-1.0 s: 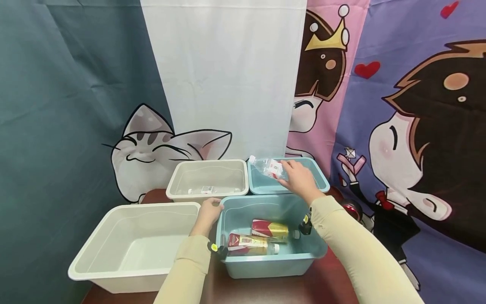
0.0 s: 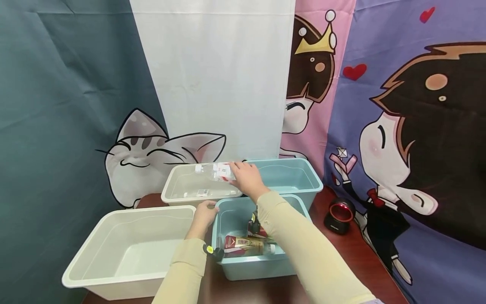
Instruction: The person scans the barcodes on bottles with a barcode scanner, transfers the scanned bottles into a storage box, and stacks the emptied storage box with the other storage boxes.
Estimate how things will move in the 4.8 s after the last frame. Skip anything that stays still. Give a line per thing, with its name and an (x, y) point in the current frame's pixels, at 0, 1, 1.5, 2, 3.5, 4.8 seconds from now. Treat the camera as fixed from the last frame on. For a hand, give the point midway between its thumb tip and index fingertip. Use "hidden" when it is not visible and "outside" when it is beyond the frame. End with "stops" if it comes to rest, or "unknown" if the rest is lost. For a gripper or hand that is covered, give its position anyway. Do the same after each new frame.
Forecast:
clear water bottle with red and white label: (217, 171) (204, 173) (204, 178) (206, 182) (204, 190) (204, 190)
right hand: (228, 173) (215, 174) (214, 179) (215, 183) (216, 181) (231, 187)

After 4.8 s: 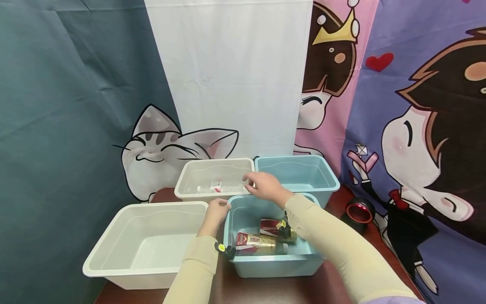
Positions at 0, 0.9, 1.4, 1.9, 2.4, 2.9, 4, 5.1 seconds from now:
tea bottle with red and gold label: (278, 228) (278, 228) (278, 228) (281, 229) (281, 230) (279, 228) (266, 215) (264, 202)
right hand: (243, 185) (261, 211) (269, 221) (273, 228) (274, 232) (271, 230) (263, 214) (264, 197)

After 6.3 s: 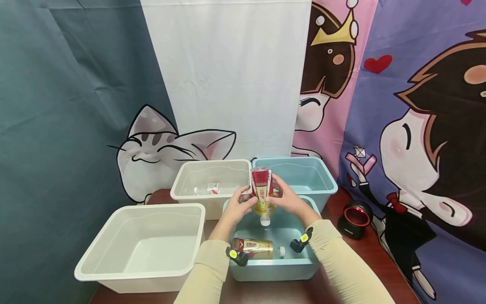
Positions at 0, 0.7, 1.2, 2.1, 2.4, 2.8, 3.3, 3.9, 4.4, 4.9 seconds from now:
tea bottle with red and gold label: (263, 194) (259, 198) (261, 203) (264, 209) (266, 203) (265, 195) (265, 187) (262, 185) (259, 185) (254, 191)
left hand: (253, 192) (254, 195) (257, 200) (261, 206) (257, 201) (245, 192) (236, 186) (250, 184) (248, 184) (243, 185)
right hand: (265, 186) (261, 190) (267, 184) (268, 185) (273, 182) (279, 179) (285, 175) (283, 177) (279, 178) (276, 179)

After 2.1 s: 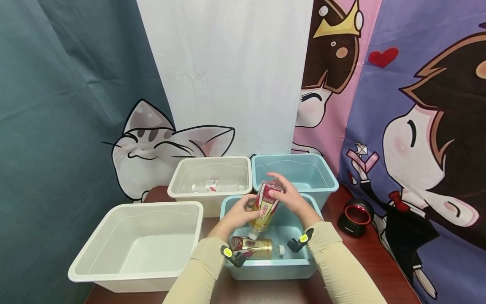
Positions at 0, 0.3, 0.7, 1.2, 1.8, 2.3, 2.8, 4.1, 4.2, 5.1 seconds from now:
tea bottle with red and gold label: (264, 209) (265, 202) (265, 194) (265, 186) (262, 183) (258, 184) (253, 190) (255, 198) (255, 197) (262, 186)
left hand: (260, 205) (257, 200) (244, 190) (235, 184) (249, 183) (247, 182) (242, 184) (248, 187) (248, 186) (251, 189)
right hand: (268, 183) (273, 181) (279, 177) (285, 173) (283, 175) (279, 176) (276, 177) (257, 202) (257, 201) (262, 192)

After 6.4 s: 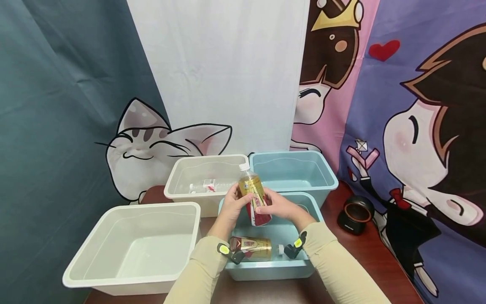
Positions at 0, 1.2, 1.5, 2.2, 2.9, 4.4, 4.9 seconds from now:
left hand: (249, 188) (243, 189) (242, 187) (244, 185) (245, 186) (237, 185) (238, 183)

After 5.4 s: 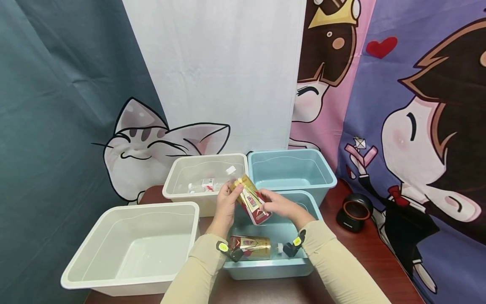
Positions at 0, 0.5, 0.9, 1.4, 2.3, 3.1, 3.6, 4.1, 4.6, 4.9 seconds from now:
tea bottle with red and gold label: (250, 197) (252, 201) (255, 205) (258, 206) (277, 186) (323, 180) (343, 184) (353, 188) (357, 196) (361, 203)
left hand: (239, 183) (244, 186) (249, 190) (249, 189) (229, 192) (217, 201) (218, 206) stops
right hand: (257, 205) (253, 201) (252, 200) (255, 201) (279, 181) (327, 175) (348, 179) (360, 185) (366, 194) (370, 200)

